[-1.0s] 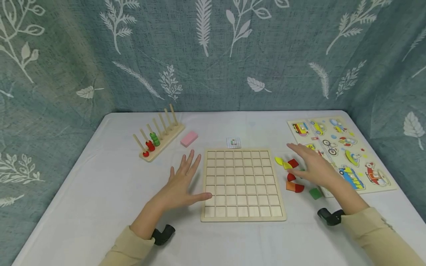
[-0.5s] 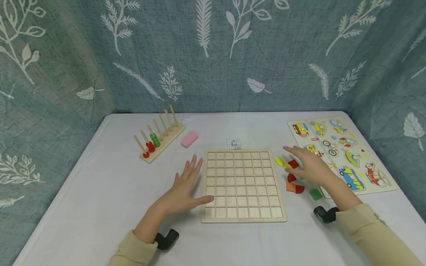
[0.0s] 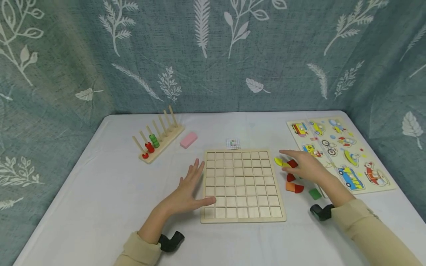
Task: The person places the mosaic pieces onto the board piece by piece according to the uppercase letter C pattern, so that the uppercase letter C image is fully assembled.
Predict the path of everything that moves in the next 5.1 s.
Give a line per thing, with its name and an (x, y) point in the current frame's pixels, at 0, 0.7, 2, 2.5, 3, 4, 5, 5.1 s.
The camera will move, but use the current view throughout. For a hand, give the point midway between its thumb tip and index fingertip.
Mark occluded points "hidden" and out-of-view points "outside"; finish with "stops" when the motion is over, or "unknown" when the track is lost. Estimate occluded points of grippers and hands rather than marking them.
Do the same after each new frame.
yellow mosaic piece: (279, 161) (279, 161) (279, 161) (281, 160) (281, 160) (279, 163) (267, 163) (265, 162)
left hand: (202, 178) (207, 186) unknown
right hand: (270, 160) (267, 161) (269, 161) (270, 160) (269, 160) (267, 162) (256, 163) (254, 163)

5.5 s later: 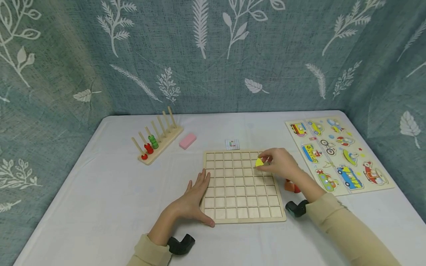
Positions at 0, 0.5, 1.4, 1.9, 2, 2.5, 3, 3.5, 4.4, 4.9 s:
yellow mosaic piece: (259, 163) (253, 162) (238, 162) (233, 161) (232, 161) (230, 161) stops
right hand: (248, 162) (241, 163) (228, 163) (223, 162) stops

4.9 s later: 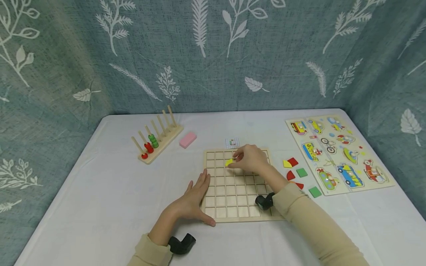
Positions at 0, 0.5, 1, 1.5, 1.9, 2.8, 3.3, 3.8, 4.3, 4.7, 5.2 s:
right hand: (222, 161) (226, 159) (241, 158) (255, 158) (262, 159) (273, 161) (279, 162) (282, 161) stops

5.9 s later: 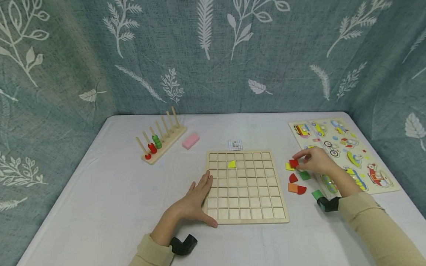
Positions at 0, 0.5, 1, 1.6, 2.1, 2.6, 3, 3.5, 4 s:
red square mosaic piece: (294, 163) (288, 163) (281, 163) (268, 160) (257, 160) (247, 161) (242, 161) stops
right hand: (284, 163) (278, 163) (271, 162) (259, 160) (248, 159) (239, 160) (234, 161) stops

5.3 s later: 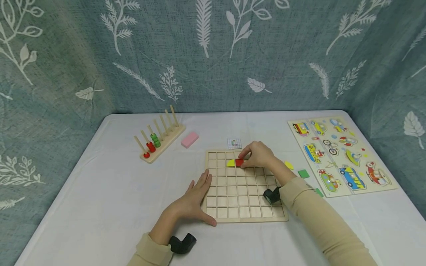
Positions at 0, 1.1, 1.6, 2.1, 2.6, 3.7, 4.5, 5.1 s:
right hand: (231, 163) (239, 160) (249, 158) (260, 158) (269, 161) (276, 164) stops

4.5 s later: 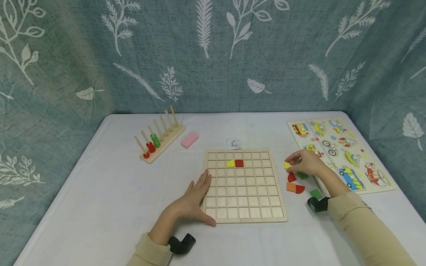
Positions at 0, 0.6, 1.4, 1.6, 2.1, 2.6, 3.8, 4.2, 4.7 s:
yellow mosaic piece: (288, 166) (288, 166) (287, 166) (287, 165) (285, 164) (281, 164) (263, 162) (258, 162) (253, 161)
right hand: (276, 165) (276, 166) (276, 165) (276, 165) (274, 164) (270, 164) (251, 162) (247, 161) (243, 161)

